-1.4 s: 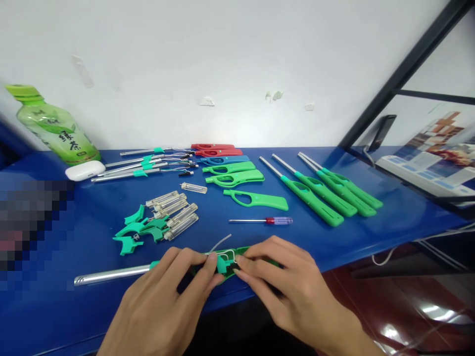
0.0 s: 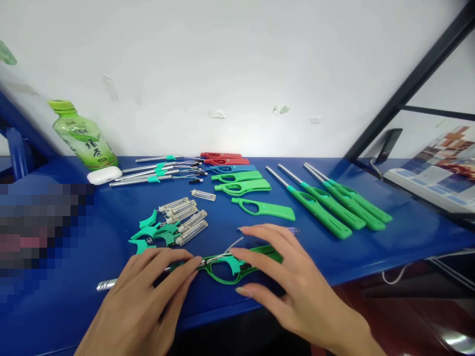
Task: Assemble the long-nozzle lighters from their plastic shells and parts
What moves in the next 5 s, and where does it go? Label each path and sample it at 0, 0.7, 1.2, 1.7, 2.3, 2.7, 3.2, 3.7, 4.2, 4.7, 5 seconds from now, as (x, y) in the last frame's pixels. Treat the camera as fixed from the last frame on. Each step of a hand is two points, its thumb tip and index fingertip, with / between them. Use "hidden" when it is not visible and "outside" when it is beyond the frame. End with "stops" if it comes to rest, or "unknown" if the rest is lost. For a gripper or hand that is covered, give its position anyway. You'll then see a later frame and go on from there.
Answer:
clear plastic fuel tank: (193, 232) (193, 232) (193, 232) (193, 232) (193, 232) (193, 232) (190, 234) (217, 222) (271, 191) (260, 198) (242, 208)
left hand: (190, 279)/(199, 264) (190, 271)/(201, 265) stops
right hand: (241, 282)/(232, 255) (210, 294)/(203, 266) (216, 273)/(209, 265) (214, 268)/(214, 265) (220, 266)/(210, 270) (221, 264)/(212, 268) (203, 238)/(198, 231) (220, 220)/(219, 219) (273, 201)/(267, 189) (260, 206)/(255, 200) (243, 216)/(239, 209)

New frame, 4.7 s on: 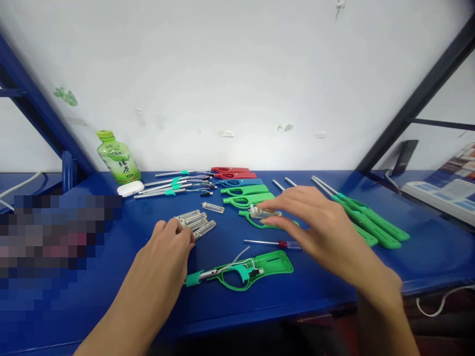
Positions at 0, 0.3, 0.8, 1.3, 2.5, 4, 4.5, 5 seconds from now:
clear plastic fuel tank: (263, 213) (248, 221) (243, 229) (241, 229) (233, 235) (270, 251) stops
left hand: (187, 238)/(189, 248) (191, 235)/(194, 245) (216, 219)/(213, 220) (224, 221)/(216, 229) (224, 227)/(215, 254) (242, 251)/(251, 258) (244, 252)/(252, 258) (243, 254)/(252, 261)
right hand: (264, 219)/(259, 214) (248, 228)/(245, 222) (238, 238)/(233, 228) (234, 236)/(229, 229) (252, 227)/(222, 225) (276, 252)/(261, 247) (274, 255)/(257, 247) (275, 259)/(258, 245)

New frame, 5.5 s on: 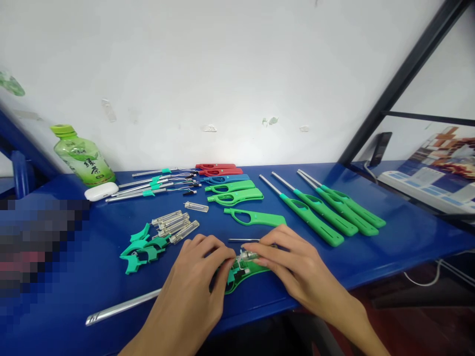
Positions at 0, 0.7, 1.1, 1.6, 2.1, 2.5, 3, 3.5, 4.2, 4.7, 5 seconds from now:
green lighter body with metal nozzle: (230, 278) (230, 278) (230, 278) (234, 273) (234, 273) (236, 272) (238, 272) (236, 272) (234, 271) (232, 268) (230, 269)
clear plastic fuel tank: (252, 254) (252, 255) (255, 253) (255, 255) (254, 260) (254, 261) (254, 262) (250, 263) (253, 264) stops
left hand: (228, 256)/(237, 265) (230, 255)/(240, 264) (227, 264)/(232, 251) (229, 278)/(236, 264) (228, 275)/(242, 265) (228, 278)/(240, 276) (229, 277)/(237, 280) (229, 274)/(239, 275) (227, 276)/(239, 277) (229, 279)/(240, 276) (227, 281)/(241, 275)
right hand: (258, 259)/(241, 248) (258, 260)/(242, 248) (259, 256)/(247, 248) (263, 253)/(248, 249) (263, 259)/(248, 255) (263, 261)/(243, 253) (262, 263)/(243, 255) (274, 264)/(241, 253) (265, 264)/(243, 256) (267, 275)/(256, 268) (266, 275)/(255, 272)

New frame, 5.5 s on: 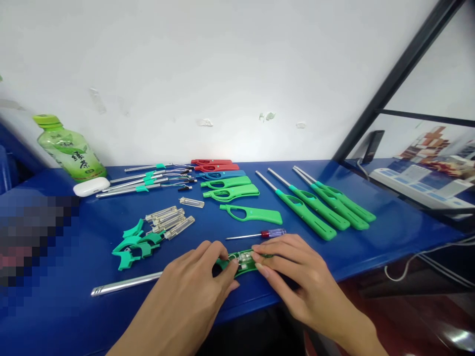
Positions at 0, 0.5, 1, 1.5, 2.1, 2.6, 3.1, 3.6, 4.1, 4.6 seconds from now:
green lighter body with metal nozzle: (224, 263) (232, 266) (231, 267) (218, 272) (214, 272) (215, 272) (216, 272) (216, 272) (215, 271) (214, 265)
green plastic shell half: (252, 214) (253, 214) (252, 214) (241, 252) (237, 263) (239, 264) (241, 264) (240, 265) (241, 265) (242, 261)
left hand: (223, 278)/(237, 270) (222, 275)/(236, 260) (227, 267)/(238, 245) (203, 253)/(215, 229) (186, 260)/(202, 268) (193, 258)/(208, 267) (192, 258)/(212, 264) (188, 263)/(215, 262) (173, 265)/(183, 272) (179, 256)/(199, 252)
right hand: (260, 267)/(248, 261) (272, 216)/(260, 210) (269, 216)/(257, 207) (277, 252)/(246, 234) (266, 268)/(236, 256) (270, 268)/(241, 262) (265, 275)/(245, 257) (265, 274)/(246, 258) (266, 274)/(247, 256) (267, 272)/(252, 248)

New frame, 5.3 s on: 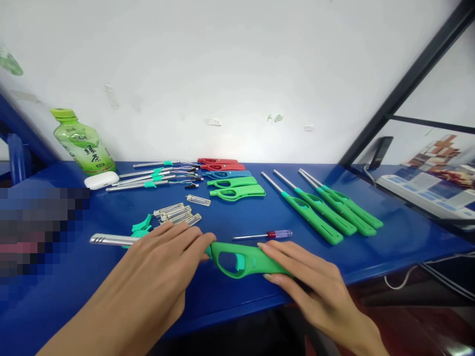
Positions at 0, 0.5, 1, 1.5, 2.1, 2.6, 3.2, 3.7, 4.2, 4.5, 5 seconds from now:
green lighter body with metal nozzle: (224, 259) (226, 258) (232, 259) (229, 257) (231, 260) (234, 269) (224, 266) (213, 268) stops
green plastic shell half: (251, 260) (256, 262) (261, 260) (259, 254) (261, 266) hidden hidden hidden hidden hidden hidden
left hand: (184, 249)/(212, 243) (187, 248)/(220, 238) (195, 250)/(219, 246) (209, 255)/(227, 243) (222, 265)/(226, 249) (230, 275)/(238, 247) (213, 278)/(222, 257) (150, 228)/(159, 232) (137, 218)/(154, 224) (148, 216)/(165, 215) (155, 216)/(161, 224)
right hand: (276, 272)/(262, 246) (270, 274)/(265, 250) (272, 264)/(261, 248) (265, 268)/(264, 250) (273, 271)/(268, 254) (274, 279)/(264, 269) (262, 276)/(241, 257) (267, 265)/(253, 259) (267, 262)/(255, 257) (267, 263)/(254, 258) (271, 255)/(261, 250)

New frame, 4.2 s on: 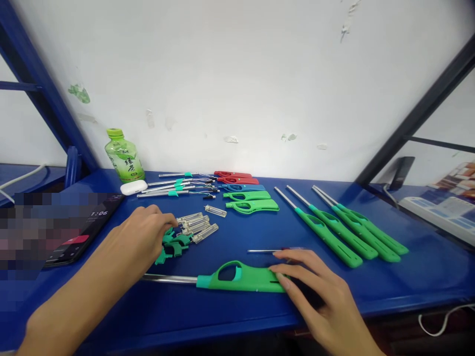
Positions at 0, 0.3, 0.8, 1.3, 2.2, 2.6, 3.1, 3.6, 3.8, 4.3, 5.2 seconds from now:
green lighter body with metal nozzle: (226, 278) (226, 278) (226, 278) (226, 278) (226, 278) (226, 278) (226, 278) (226, 278) (226, 278) (214, 277) (214, 277)
screwdriver with purple and red handle: (278, 251) (278, 251) (278, 251) (278, 251) (341, 254) (342, 268) (337, 282) (345, 285) (348, 282) (333, 262) (310, 246)
left hand: (165, 222)/(176, 229) (173, 221)/(185, 222) (178, 222)/(181, 230) unknown
right hand: (284, 276)/(271, 271) (283, 277)/(271, 271) (288, 269)/(277, 264) (305, 251)/(297, 239) (375, 246)/(359, 247) (387, 266)/(364, 265) (402, 298)/(373, 295) (414, 297)/(388, 298) (419, 287)/(389, 289) (356, 254)/(342, 254) (320, 235)/(308, 228)

